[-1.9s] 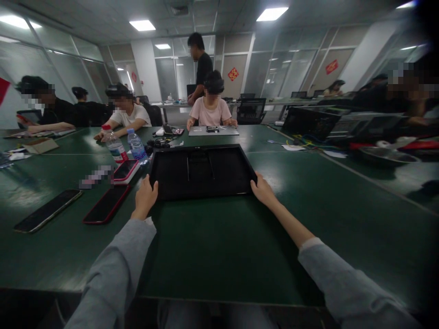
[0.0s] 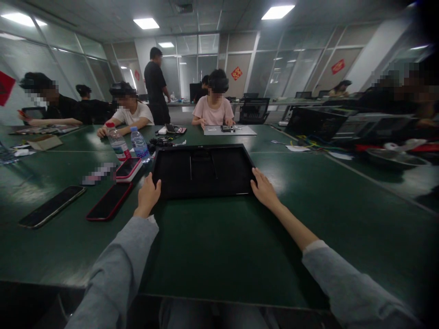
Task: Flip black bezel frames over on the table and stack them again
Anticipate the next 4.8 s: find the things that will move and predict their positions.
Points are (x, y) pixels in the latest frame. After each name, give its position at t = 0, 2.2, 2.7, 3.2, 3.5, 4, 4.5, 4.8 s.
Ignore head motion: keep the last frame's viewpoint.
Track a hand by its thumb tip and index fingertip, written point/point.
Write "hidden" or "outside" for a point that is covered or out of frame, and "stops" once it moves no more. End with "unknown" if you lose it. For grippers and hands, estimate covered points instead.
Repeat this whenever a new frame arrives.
black monitor bezel frame: (204, 170) hidden hidden hidden (303, 142) (219, 159) (210, 172) (208, 176)
black monitor back cover: (204, 172) hidden hidden (357, 174) stops
left hand: (159, 181)/(150, 173) (154, 183)/(149, 178) (156, 184)/(152, 178) (157, 184)/(153, 178) (157, 184)/(153, 177) (155, 173)/(150, 170) (158, 180)/(158, 180) (157, 183)/(156, 182)

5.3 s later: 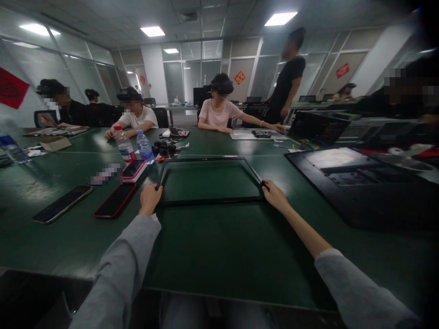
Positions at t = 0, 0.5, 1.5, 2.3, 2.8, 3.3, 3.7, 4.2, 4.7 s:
black monitor bezel frame: (209, 180) (209, 182) (208, 181) (209, 182) (208, 182) (209, 182) (209, 182) (212, 162) (210, 176)
left hand: (161, 186)/(159, 188) (162, 187)/(160, 188) (161, 185)/(159, 182) (161, 186)/(159, 183) (161, 186)/(159, 184) (161, 188)/(158, 184) (160, 187)/(158, 185) (157, 176)/(153, 170) (161, 183)/(158, 178)
right hand: (263, 187)/(261, 180) (262, 187)/(260, 181) (262, 188)/(260, 181) (262, 188)/(260, 181) (262, 188)/(260, 181) (263, 189)/(258, 180) (264, 189)/(257, 182) (271, 182)/(264, 174) (267, 187)/(259, 180)

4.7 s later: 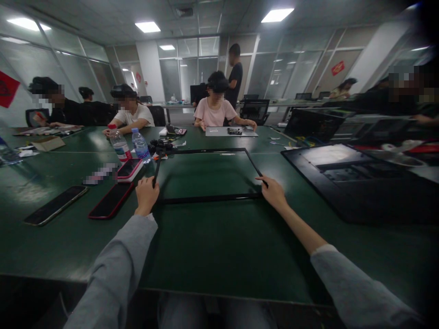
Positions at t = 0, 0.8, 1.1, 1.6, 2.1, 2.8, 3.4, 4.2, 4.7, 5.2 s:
black monitor bezel frame: (206, 175) (205, 181) (205, 181) (205, 181) (207, 179) (208, 179) (208, 179) (208, 155) (206, 144) (210, 147)
left hand: (157, 182)/(155, 177) (158, 186)/(157, 182) (158, 186)/(157, 182) (158, 186)/(157, 182) (158, 185)/(160, 183) (167, 187)/(169, 186) (177, 203)/(170, 199) (170, 188)/(166, 187) (167, 183)/(164, 183) (165, 184)/(160, 182)
right hand: (263, 184)/(256, 178) (261, 187)/(254, 183) (261, 186)/(254, 183) (261, 187)/(254, 183) (262, 185)/(255, 179) (262, 186)/(256, 180) (345, 191)/(379, 181) unknown

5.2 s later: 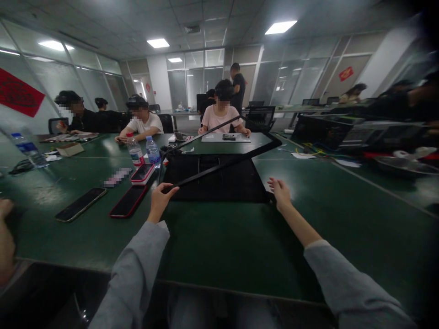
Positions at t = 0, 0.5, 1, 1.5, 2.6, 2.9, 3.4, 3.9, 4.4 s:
black monitor bezel frame: (218, 154) (216, 169) (214, 172) stops
left hand: (177, 187)/(172, 186) (182, 195)/(177, 192) (179, 197)/(174, 193) (180, 197)/(175, 193) (162, 189)/(160, 185) (163, 188)/(160, 185) (166, 186)/(160, 186) stops

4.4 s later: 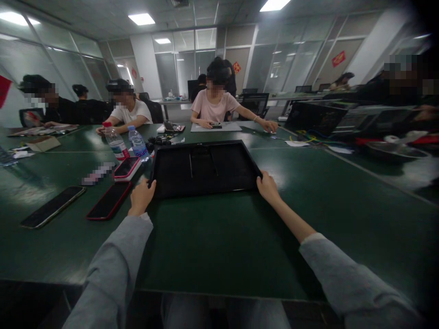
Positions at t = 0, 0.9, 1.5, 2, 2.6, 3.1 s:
left hand: (155, 181)/(149, 182) (197, 182)/(194, 175) (196, 183)/(196, 178) (190, 185)/(191, 180) (162, 186)/(160, 177) (154, 180)/(151, 180)
right hand: (258, 176)/(257, 170) (216, 182)/(212, 175) (216, 182)/(212, 176) (217, 184)/(212, 176) (220, 186)/(214, 178) (236, 181)/(229, 173)

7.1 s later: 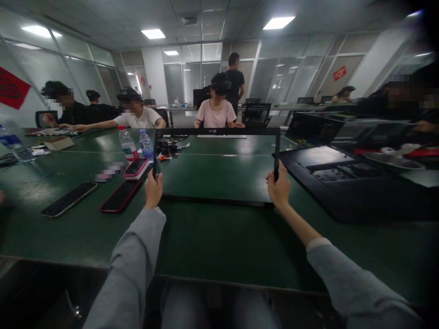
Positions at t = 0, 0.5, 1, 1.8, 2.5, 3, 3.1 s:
black monitor bezel frame: (216, 166) (209, 175) (210, 177) (209, 178) stops
right hand: (270, 173)/(276, 163) (256, 185)/(257, 174) (259, 185)/(258, 175) (259, 185)/(257, 176) stops

